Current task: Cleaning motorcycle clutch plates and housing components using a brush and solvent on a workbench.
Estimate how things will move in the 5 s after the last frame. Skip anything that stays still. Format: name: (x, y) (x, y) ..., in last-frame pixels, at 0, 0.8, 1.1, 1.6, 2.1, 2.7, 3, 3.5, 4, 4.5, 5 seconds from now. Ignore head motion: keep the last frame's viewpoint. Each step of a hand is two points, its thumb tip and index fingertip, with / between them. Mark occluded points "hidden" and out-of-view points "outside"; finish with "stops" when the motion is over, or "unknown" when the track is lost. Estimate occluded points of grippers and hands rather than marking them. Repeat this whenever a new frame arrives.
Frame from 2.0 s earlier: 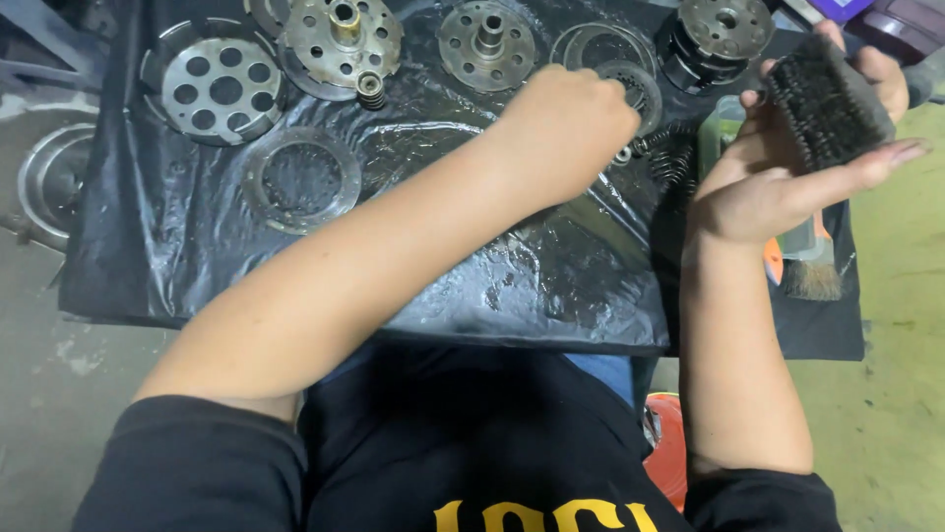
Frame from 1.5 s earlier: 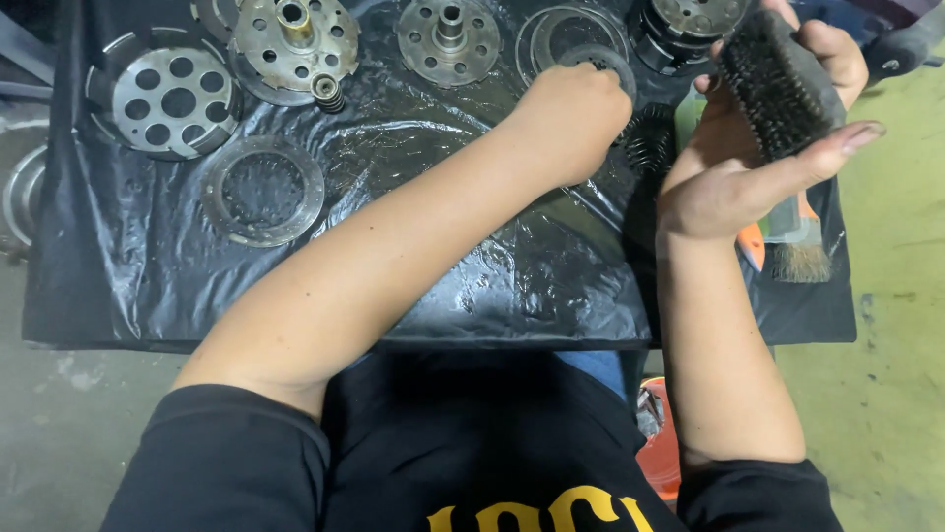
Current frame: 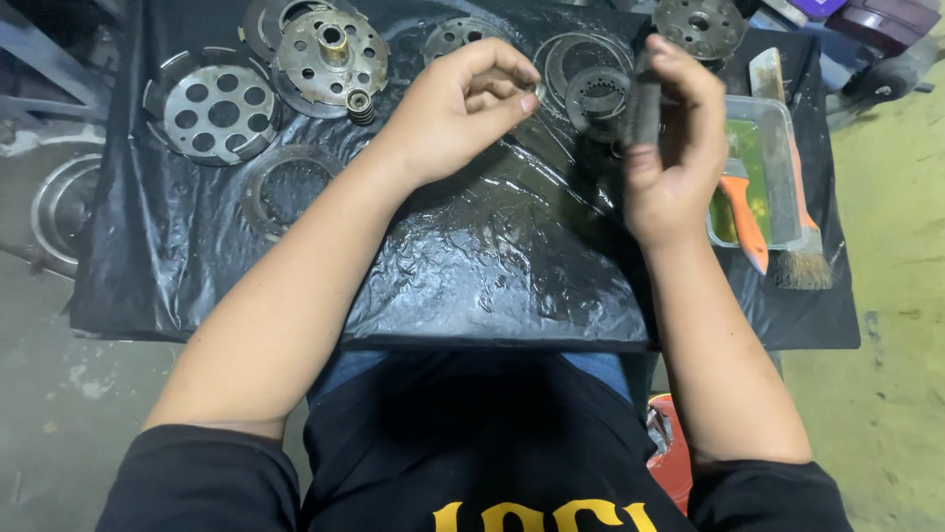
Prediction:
wire brush with a dark block back: (642, 106) (698, 95) (712, 96) stops
small steel nut: (598, 156) (598, 156) (598, 156) (598, 156) hidden hidden hidden (562, 135) stops
left hand: (533, 104)/(535, 86) (526, 113)/(541, 104) (538, 130)/(516, 136) (559, 146)/(570, 151) (590, 144)/(595, 152) (575, 127)/(551, 138) (562, 115)/(570, 129) (552, 146)/(556, 119) (553, 130)/(548, 125) (504, 93)/(516, 101) (549, 138)/(544, 126)
right hand: (642, 142)/(654, 66) (694, 157)/(728, 55) (733, 149)/(749, 50) (738, 138)/(748, 50) (741, 139)/(744, 48) (726, 152)/(737, 47) (725, 147)/(731, 49) stops

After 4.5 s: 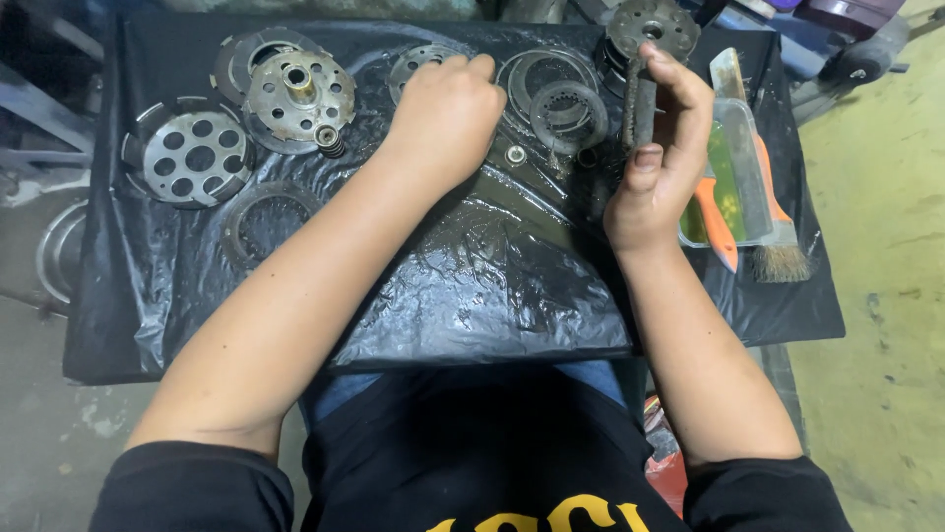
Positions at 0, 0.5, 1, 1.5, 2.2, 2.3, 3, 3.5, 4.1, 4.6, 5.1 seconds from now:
left hand: (466, 114)/(479, 120) (514, 153)/(509, 142) (516, 157)/(519, 152) (546, 137)/(555, 133) (543, 148)/(549, 154) (546, 149)/(550, 154) (544, 163)/(546, 136) (459, 64)/(512, 33) (501, 41)/(497, 26) (489, 67)/(511, 74) (502, 73)/(496, 92)

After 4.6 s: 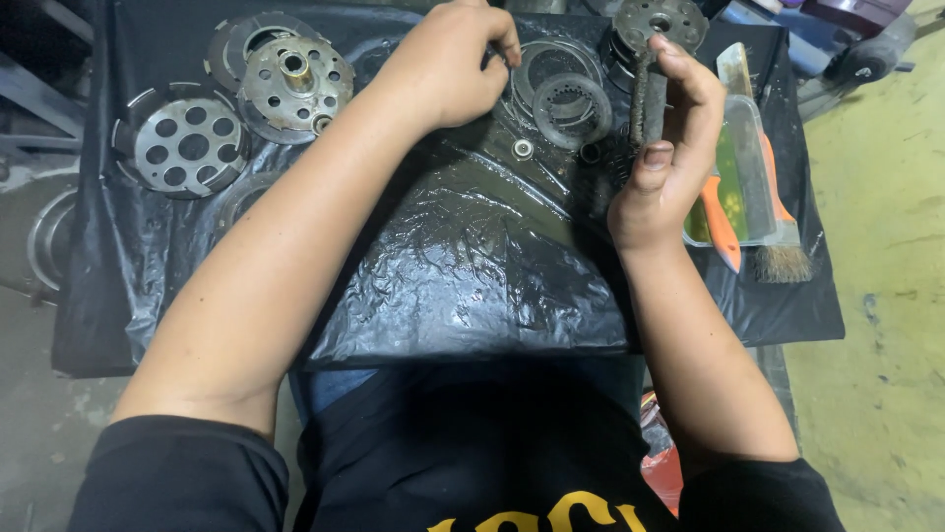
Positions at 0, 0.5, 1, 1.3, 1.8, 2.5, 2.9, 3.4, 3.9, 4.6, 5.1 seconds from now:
wire brush with a dark block back: (648, 103) (651, 96) (649, 95) (640, 105) (627, 111) (618, 122) (612, 126) (606, 128) (607, 130) (580, 131) (566, 140)
small steel nut: (523, 148) (523, 148) (523, 148) (523, 148) (525, 148) (523, 152) (520, 155) (523, 144) (526, 132) (518, 113) (503, 119)
left hand: (493, 58)/(514, 66) (506, 65)/(499, 84) (502, 84)/(508, 92) (511, 119)/(519, 121) (514, 152)/(526, 134) (516, 155)/(531, 125) (513, 158)/(528, 128) (514, 157)/(525, 135) (511, 136)/(526, 131) (507, 114)/(523, 96) (497, 115)/(501, 109)
right hand: (665, 160)/(664, 58) (668, 153)/(669, 55) (661, 152)/(665, 55) (649, 155)/(653, 60) (628, 153)/(634, 63) (615, 164)/(623, 64) (602, 168)/(616, 68) (593, 167)/(610, 71) (596, 165)/(611, 71) (541, 164)/(596, 75) (526, 173)/(574, 84)

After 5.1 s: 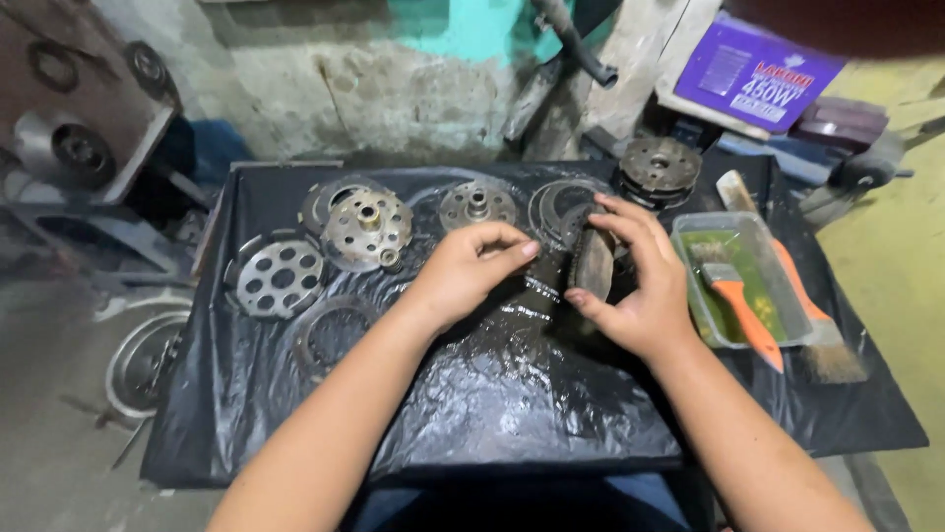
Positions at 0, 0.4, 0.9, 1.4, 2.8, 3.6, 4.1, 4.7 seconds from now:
wire brush with a dark block back: (594, 263) (576, 278) (569, 285) (568, 279) (571, 274) (568, 289) (572, 273) (574, 277)
small steel nut: (537, 248) (541, 257) (544, 259) (544, 259) (545, 265) stops
left hand: (532, 245)/(535, 240) (538, 253)/(539, 246) (544, 264)/(544, 242) (543, 264)/(543, 232) (542, 271)/(546, 240) stops
right hand: (562, 292)/(595, 220) (544, 312)/(576, 235) (538, 322)/(565, 243) (535, 315)/(568, 239) (543, 311)/(580, 227) (538, 337)/(566, 238) (543, 307)/(578, 224) (543, 318)/(578, 224)

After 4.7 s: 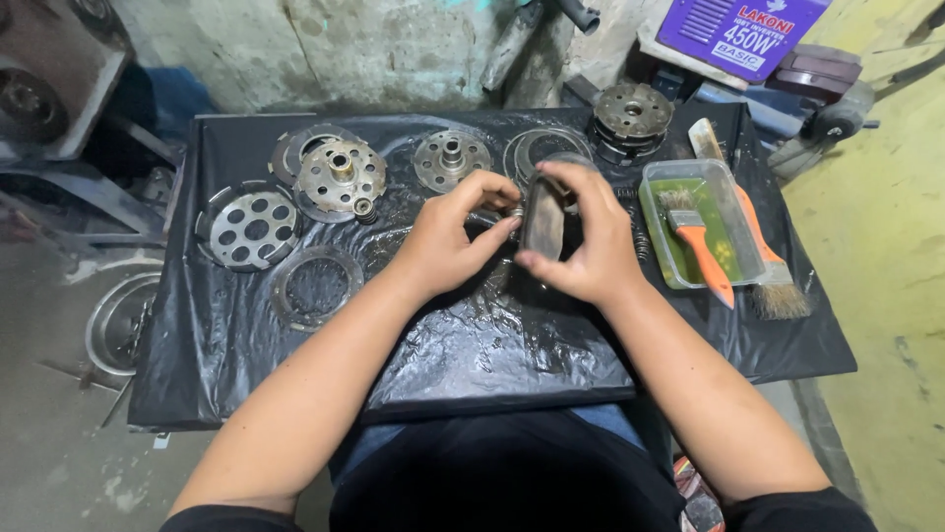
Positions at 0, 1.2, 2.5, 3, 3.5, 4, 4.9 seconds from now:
right hand: (514, 261)/(547, 168) (506, 274)/(533, 184) (511, 273)/(543, 176) (517, 254)/(555, 166) (513, 279)/(546, 176) (515, 261)/(553, 164) (516, 249)/(548, 177)

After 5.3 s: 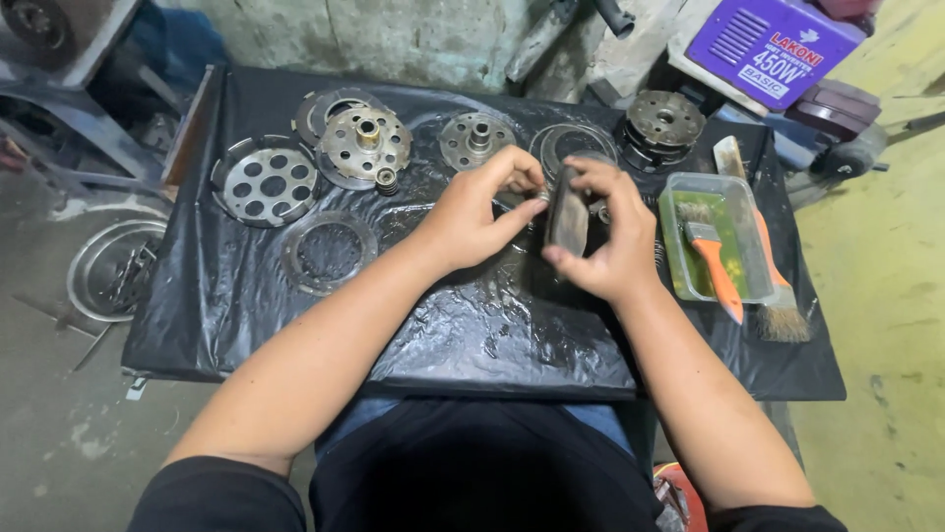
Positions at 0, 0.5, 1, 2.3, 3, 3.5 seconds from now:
wire brush with a dark block back: (569, 213) (564, 211) (601, 191) (567, 223) (589, 188) (600, 188)
left hand: (540, 202)/(543, 178) (542, 207)/(545, 184) (537, 200)/(543, 178) (541, 206)/(550, 171) (542, 207)/(548, 197) (523, 206)/(549, 157)
right hand: (538, 254)/(575, 187) (535, 247)/(576, 183) (579, 202)/(615, 156) (531, 260)/(568, 182) (552, 206)/(561, 186) (565, 203)/(569, 194)

